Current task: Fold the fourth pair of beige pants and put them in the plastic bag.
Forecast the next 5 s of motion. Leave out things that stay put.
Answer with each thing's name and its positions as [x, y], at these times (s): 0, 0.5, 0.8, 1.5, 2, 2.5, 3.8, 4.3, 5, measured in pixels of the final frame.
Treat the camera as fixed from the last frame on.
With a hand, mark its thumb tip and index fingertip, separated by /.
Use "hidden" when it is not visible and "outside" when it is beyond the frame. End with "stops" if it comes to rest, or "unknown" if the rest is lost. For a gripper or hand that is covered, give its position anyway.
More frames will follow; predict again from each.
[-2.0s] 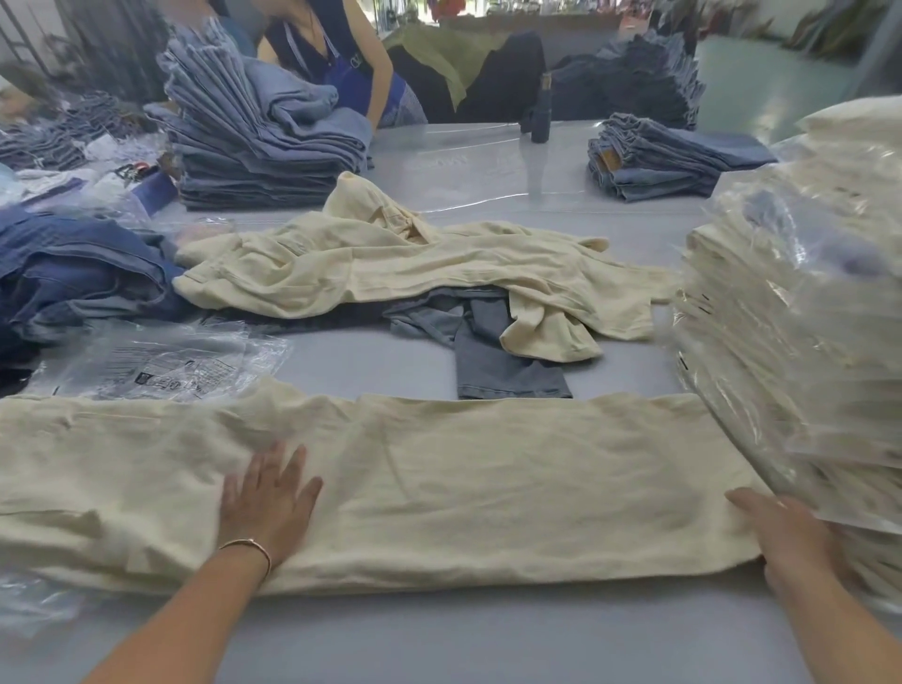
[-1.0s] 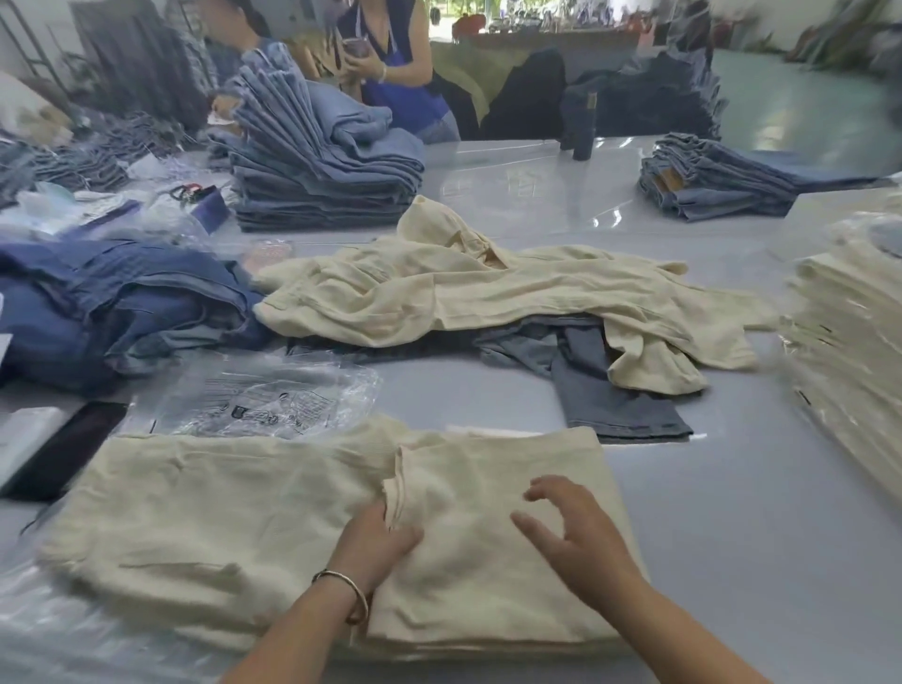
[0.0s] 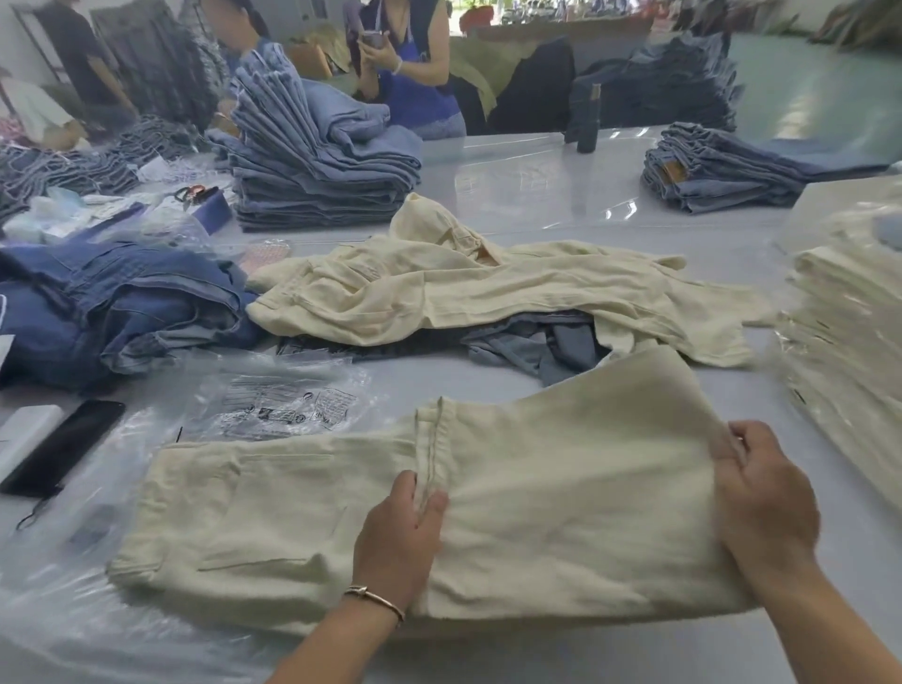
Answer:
beige pants: [451, 515] [446, 535] [446, 535] [439, 527] [459, 531] [592, 520] [581, 507] [586, 523] [586, 523]
left hand: [441, 485]/[420, 497] [500, 539]/[490, 485] [394, 502]/[390, 495] [194, 512]/[154, 533] [319, 429]/[328, 403] [464, 439]/[469, 426] [491, 392]/[488, 392] [490, 481]/[485, 432] [418, 552]/[428, 535]
right hand: [718, 432]/[719, 435] [553, 533]/[559, 505] [501, 534]/[512, 476] [429, 523]/[438, 475] [423, 466]/[435, 445] [666, 452]/[655, 434] [613, 439]/[600, 433] [576, 439]/[579, 410] [535, 523]/[525, 489]

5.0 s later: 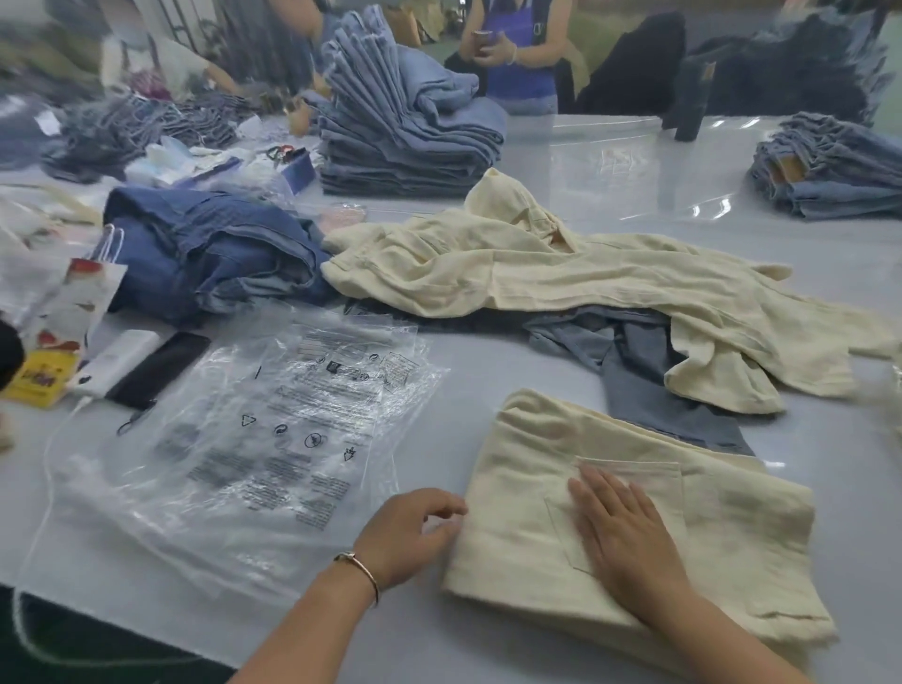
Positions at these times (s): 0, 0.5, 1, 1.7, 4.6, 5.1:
beige pants: [634, 529] [601, 520] [605, 508] [629, 548] hidden [531, 425]
clear plastic bag: [282, 437] [282, 437] [291, 431] [345, 463] hidden [520, 423]
left hand: [455, 522]/[467, 508] [298, 586]/[332, 528] [301, 537]/[290, 544] [496, 495]/[503, 468] unknown
right hand: [577, 519]/[571, 483] [567, 479]/[607, 387] [594, 468]/[606, 436] [595, 651]/[552, 486] unknown

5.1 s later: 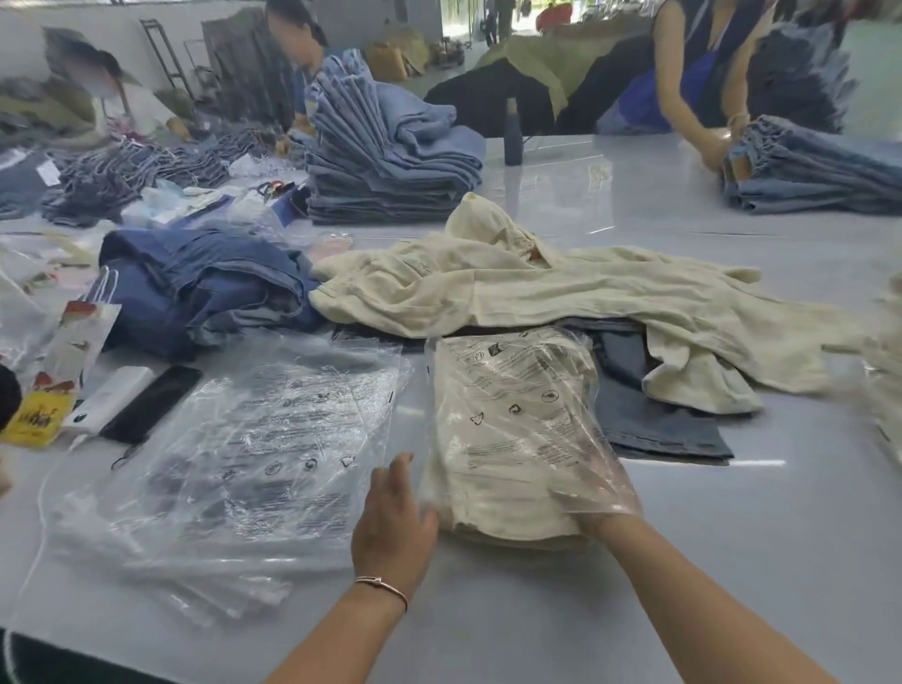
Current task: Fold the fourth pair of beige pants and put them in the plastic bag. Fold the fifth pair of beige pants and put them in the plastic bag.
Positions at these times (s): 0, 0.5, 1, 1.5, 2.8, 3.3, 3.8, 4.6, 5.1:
beige pants: [514, 437] [519, 444] [519, 444] [519, 444] [530, 476] [626, 481] hidden outside outside
clear plastic bag: [510, 437] [516, 447] [513, 453] [525, 466] [512, 474] [626, 469] hidden outside outside
left hand: [425, 501]/[413, 462] [393, 547]/[391, 543] [396, 585]/[391, 548] [656, 598]/[650, 618] [443, 499]/[416, 515] [568, 452]/[571, 455] outside outside [507, 379]/[502, 383]
right hand: [549, 483]/[558, 457] [546, 592]/[545, 524] [648, 547]/[661, 566] [650, 614]/[654, 611] [591, 488]/[631, 526] [691, 491]/[699, 488] unknown

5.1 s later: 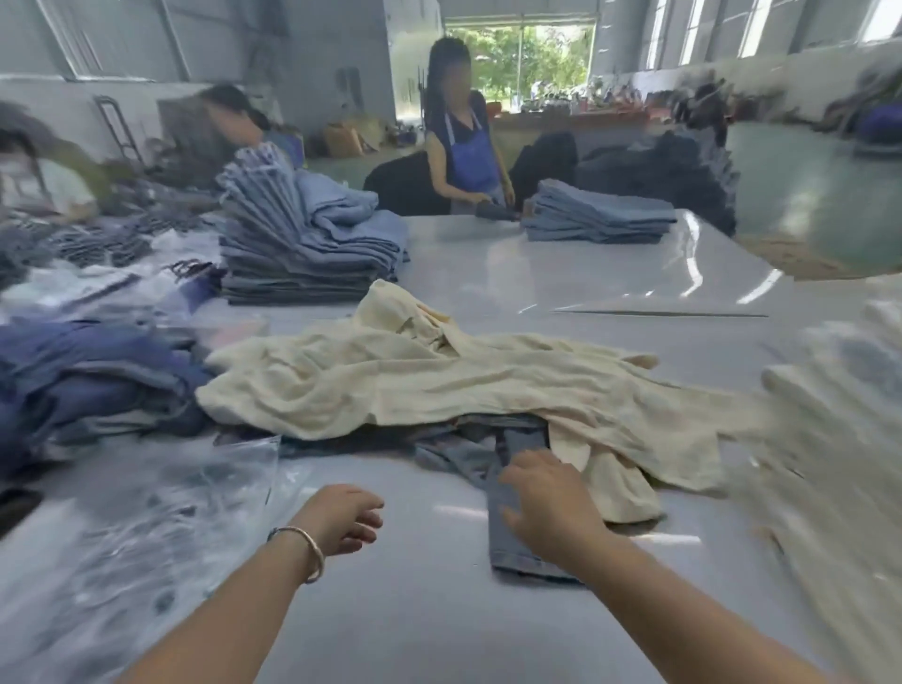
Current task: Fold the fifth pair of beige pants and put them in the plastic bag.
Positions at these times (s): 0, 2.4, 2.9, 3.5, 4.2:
beige pants: [458, 391] [495, 683] [223, 673] [207, 631] [209, 587]
left hand: [381, 506]/[375, 511] [326, 626]/[387, 609] outside outside [69, 537]/[65, 555]
right hand: [499, 495]/[495, 470] outside/[470, 683] [351, 584]/[330, 501] [216, 526]/[242, 488] [165, 498]/[180, 473]

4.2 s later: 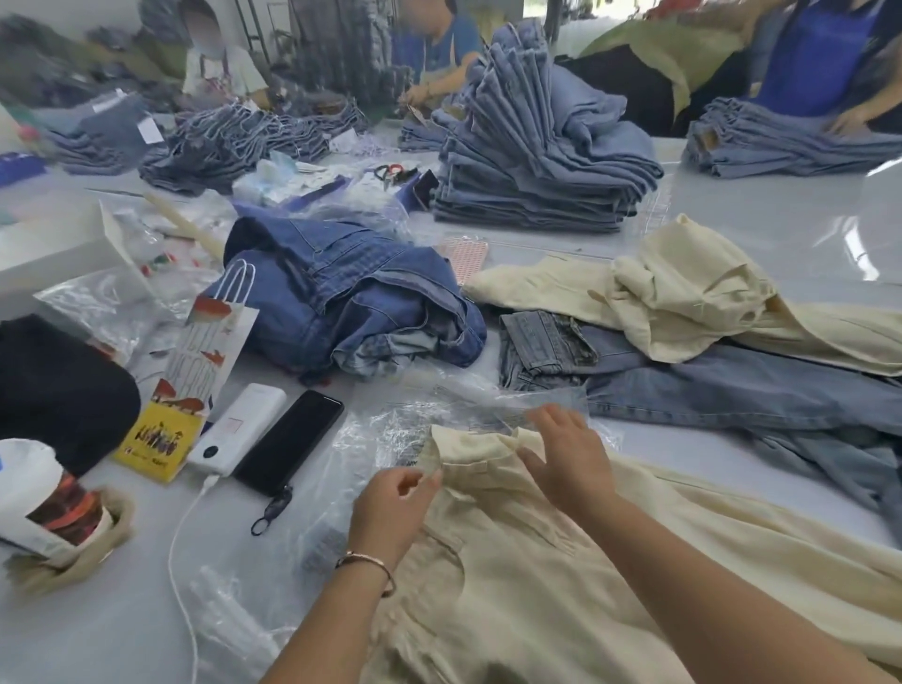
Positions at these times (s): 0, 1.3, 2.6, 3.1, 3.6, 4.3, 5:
beige pants: [620, 571] [611, 530] [809, 600] [820, 640] outside outside outside
left hand: [440, 471]/[431, 487] [495, 490]/[498, 447] [767, 635]/[775, 599] [674, 611]/[650, 553] outside [900, 590]/outside outside
right hand: [516, 445]/[520, 418] [566, 497]/[580, 458] outside outside outside outside outside

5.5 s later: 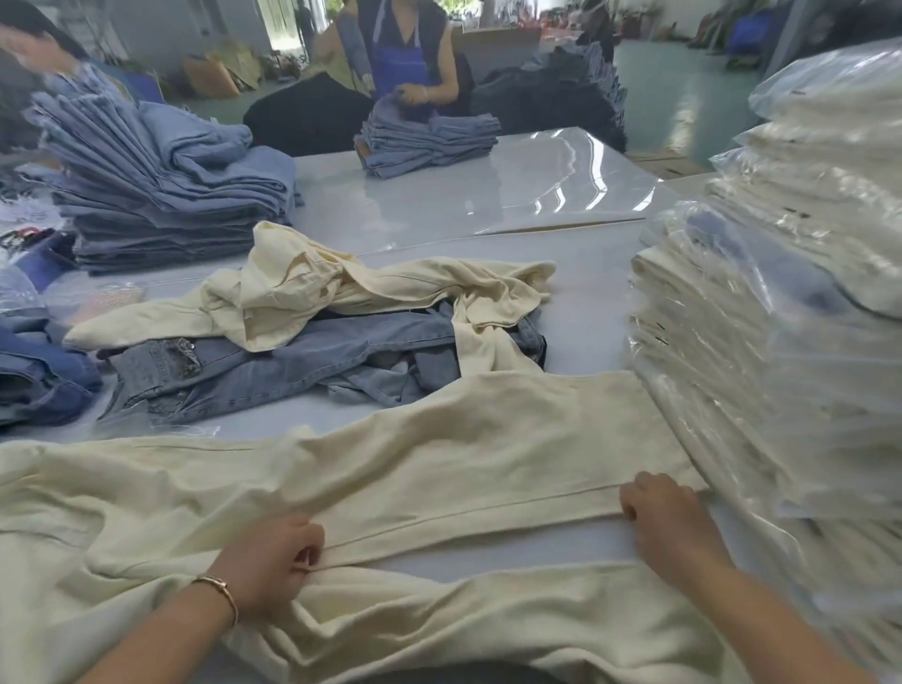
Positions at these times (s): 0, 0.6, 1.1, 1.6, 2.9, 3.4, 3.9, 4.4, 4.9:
beige pants: [352, 529] [260, 561] [208, 578] [225, 580] [232, 588] [251, 595] [318, 657] [373, 610] [375, 588]
left hand: [305, 560]/[316, 557] [167, 644]/[201, 585] outside/[62, 673] [180, 645]/[200, 603] outside outside outside outside/[273, 636] outside/[238, 641]
right hand: [644, 517]/[623, 511] [749, 587]/[744, 569] outside/[608, 619] [528, 663]/[502, 633] [579, 577]/[612, 535] [664, 628]/[672, 591] [667, 574]/[652, 530] [471, 555]/[465, 545] [472, 565]/[462, 557]

